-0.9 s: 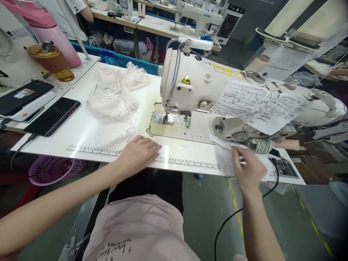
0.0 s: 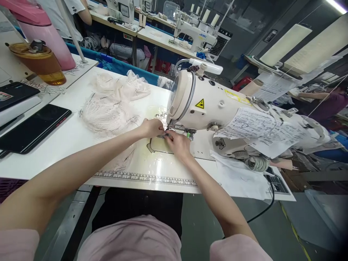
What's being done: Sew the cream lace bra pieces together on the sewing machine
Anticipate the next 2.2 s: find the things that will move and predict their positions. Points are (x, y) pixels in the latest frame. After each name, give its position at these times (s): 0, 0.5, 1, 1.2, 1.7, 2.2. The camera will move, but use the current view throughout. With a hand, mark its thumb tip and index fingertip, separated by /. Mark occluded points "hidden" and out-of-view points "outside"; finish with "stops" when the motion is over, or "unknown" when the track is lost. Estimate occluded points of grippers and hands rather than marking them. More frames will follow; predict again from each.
left hand: (163, 133)/(160, 135) (158, 149)/(156, 151) (156, 165)/(155, 169) (157, 165)/(154, 170) (156, 165)/(154, 169) (159, 170)/(157, 171)
right hand: (168, 136)/(166, 134) (172, 129)/(174, 134) stops

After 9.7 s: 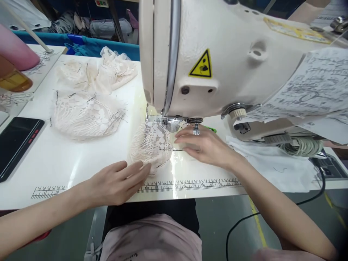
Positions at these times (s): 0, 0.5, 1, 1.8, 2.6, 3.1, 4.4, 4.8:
cream lace bra piece: (151, 147) (156, 138) (154, 137) (155, 134) (157, 133) (153, 130) (150, 128) (152, 127)
left hand: (141, 177)/(149, 176) (154, 149)/(158, 148) (155, 140)/(158, 145) (156, 147)/(165, 140) (157, 142)/(169, 135) (152, 144)/(164, 138) (153, 139)/(162, 130) (158, 142)/(167, 130)
right hand: (185, 145)/(177, 143) (173, 146)/(172, 147) (171, 146)/(167, 146) (171, 142)/(167, 142) (175, 137)/(171, 136) (171, 141)/(165, 139) (171, 138)/(164, 136) (172, 133)/(166, 132)

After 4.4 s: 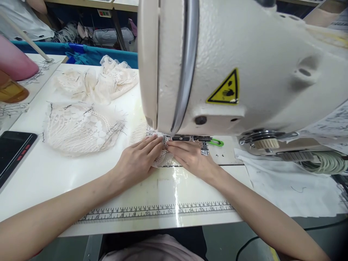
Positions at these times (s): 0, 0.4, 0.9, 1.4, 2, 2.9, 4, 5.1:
cream lace bra piece: (151, 142) (153, 141) (153, 139) (151, 138) (150, 137) (149, 134) stops
left hand: (154, 155)/(164, 144) (160, 158)/(170, 144) (162, 156)/(170, 144) (158, 157)/(170, 148) (158, 154)/(164, 144) (157, 155)/(163, 143) (162, 155)/(165, 143) (157, 155)/(162, 145)
right hand: (174, 153)/(166, 150) (175, 149)/(168, 146) (175, 145)/(171, 143) (175, 144)/(173, 144) (172, 150)/(165, 150) (170, 151)/(164, 153) (176, 149)/(171, 147) (179, 147)/(169, 147)

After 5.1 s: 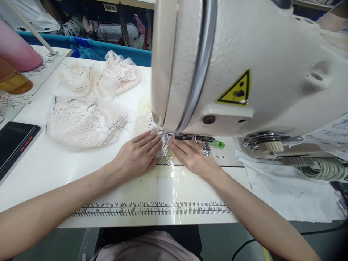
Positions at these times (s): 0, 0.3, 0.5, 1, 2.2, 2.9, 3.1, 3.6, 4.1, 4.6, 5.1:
cream lace bra piece: (151, 130) (150, 128) (149, 126) (149, 125) (147, 123) (144, 125) (144, 125) (145, 126) (144, 124) (143, 123) (142, 122)
left hand: (158, 153)/(164, 143) (157, 149)/(162, 142) (157, 150)/(162, 140) (158, 151)/(167, 142) (160, 151)/(167, 140) (161, 151)/(168, 141) (160, 151)/(167, 140) (160, 153)/(169, 143) (160, 151)/(165, 141) (160, 151)/(165, 137) (159, 150)/(164, 135)
right hand: (180, 146)/(170, 146) (177, 147)/(170, 145) (174, 145)/(167, 144) (170, 150)/(165, 150) (177, 148)/(167, 147) (175, 142)/(174, 142) (174, 141)/(172, 140) (173, 150)/(172, 143) (168, 155)/(167, 144) (167, 153)/(167, 140) (170, 150)/(171, 139)

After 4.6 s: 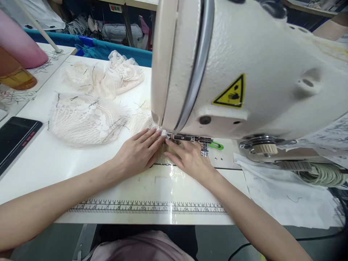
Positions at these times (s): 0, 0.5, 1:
left hand: (159, 151)/(165, 137) (159, 149)/(164, 135) (159, 147)/(161, 131)
right hand: (166, 153)/(167, 140) (169, 150)/(171, 139) (203, 144)/(209, 151)

